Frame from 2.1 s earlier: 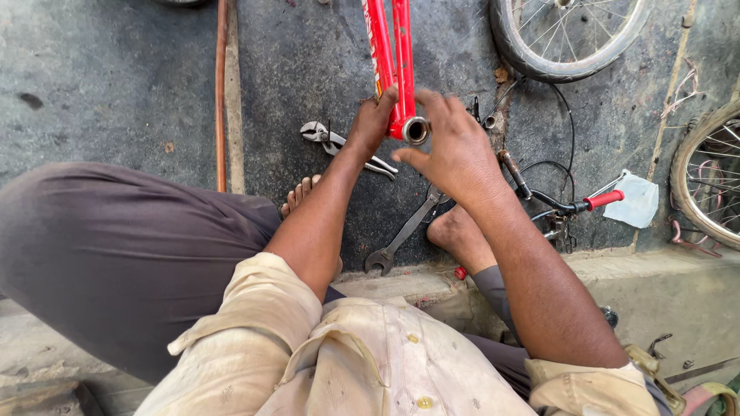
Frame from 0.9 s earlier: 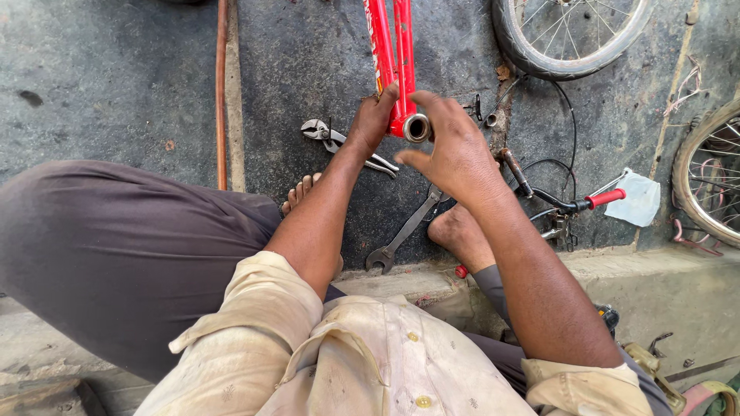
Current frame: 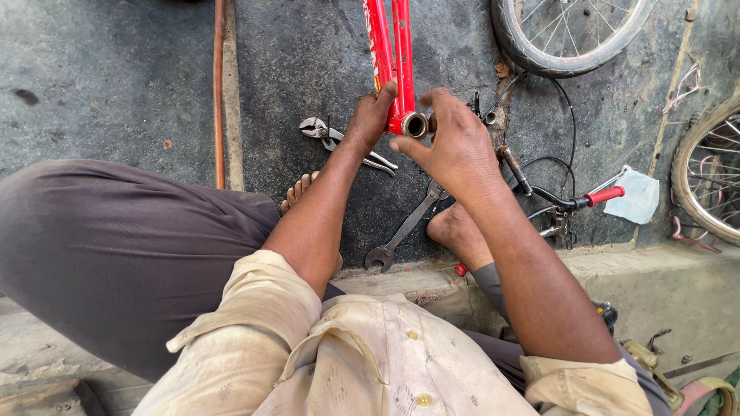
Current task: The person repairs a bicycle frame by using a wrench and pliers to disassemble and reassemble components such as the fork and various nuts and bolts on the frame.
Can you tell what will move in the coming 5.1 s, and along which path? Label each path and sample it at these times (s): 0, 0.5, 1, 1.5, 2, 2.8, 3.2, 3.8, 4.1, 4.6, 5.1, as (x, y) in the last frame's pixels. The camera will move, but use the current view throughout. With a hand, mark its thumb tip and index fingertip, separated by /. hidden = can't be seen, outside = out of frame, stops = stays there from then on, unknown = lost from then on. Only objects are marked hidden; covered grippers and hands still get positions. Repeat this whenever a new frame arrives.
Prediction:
red bicycle frame: (391, 60) (390, 60) (389, 60) (392, 61) (413, 61) (398, 116) (408, 115) (474, 46) (524, 52) (596, 39) outside
threaded steel headset nut: (416, 126) (415, 126) (413, 124) (416, 124) (471, 136) (642, 291) (628, 293) (631, 296) stops
left hand: (390, 81)/(398, 109) (389, 80)/(396, 109) (387, 79)/(395, 106) (388, 79)/(395, 109) (367, 84)/(376, 105) (320, 83)/(337, 122) (343, 89)/(344, 120) (372, 88)/(370, 109) (387, 72)/(401, 94) (387, 62)/(412, 77) (379, 59)/(395, 90)
right hand: (401, 148)/(419, 107) (406, 149)/(414, 96) (408, 148)/(415, 129) (412, 148)/(417, 131) (428, 151)/(437, 138) (617, 286)/(625, 288) (604, 291)/(608, 292) (628, 270)/(639, 269) (481, 187)/(509, 153) (418, 96)/(440, 72) (452, 74)/(457, 59)

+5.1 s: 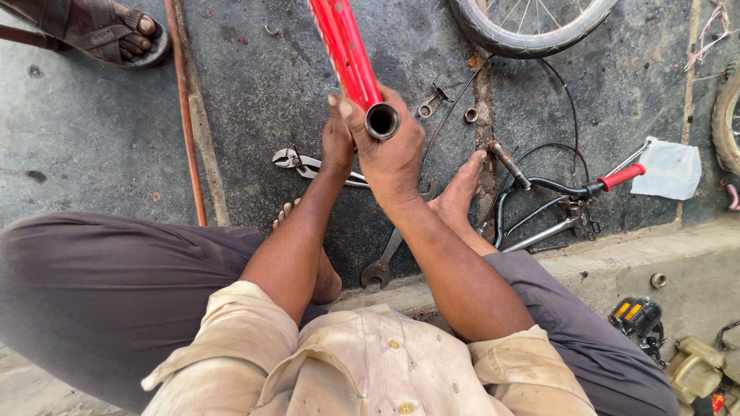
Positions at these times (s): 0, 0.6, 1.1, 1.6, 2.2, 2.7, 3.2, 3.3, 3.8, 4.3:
red bicycle frame: (350, 60) (465, 37) (466, 33) (430, 107) stops
rusty red fork tube: hidden (362, 131) (367, 133) (378, 122) (374, 150) (374, 150) (378, 154) (380, 152) (376, 153) (401, 180)
large open-end wrench: (394, 240) (394, 240) (394, 240) (394, 240) (406, 242) (422, 262) stops
left hand: (328, 98)/(357, 120) (327, 100)/(349, 140) (351, 104)/(371, 129) (356, 92)/(382, 115) (351, 114)/(374, 142) (373, 131)/(377, 151) (373, 137)/(379, 154) (374, 139)/(379, 157) (384, 171)/(378, 164) (376, 155)/(373, 156)
right hand: (343, 107)/(370, 87) (451, 49)/(463, 33) (439, 58)/(458, 42) (468, 216)/(494, 217) (401, 240)/(407, 231) (421, 225)/(423, 225) (376, 187)/(385, 179) (378, 185)/(387, 177) (382, 185)/(390, 176) (411, 205)/(417, 198)

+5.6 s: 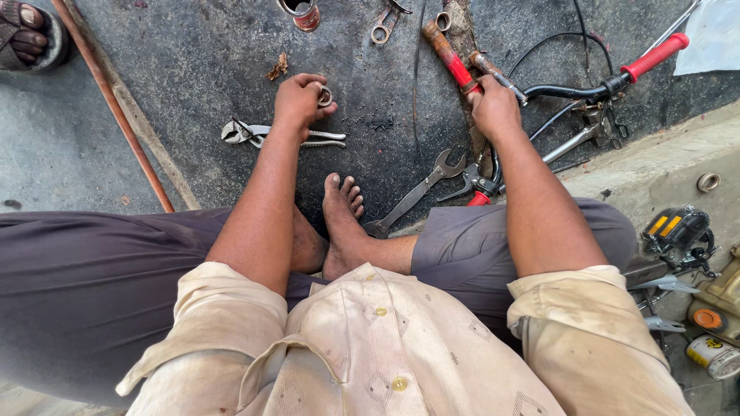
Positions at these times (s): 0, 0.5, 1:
left hand: (317, 86)/(323, 82) (320, 85)/(313, 83) (289, 87)/(263, 70)
right hand: (471, 95)/(482, 82) (421, 132)/(440, 130) (457, 123)/(457, 126)

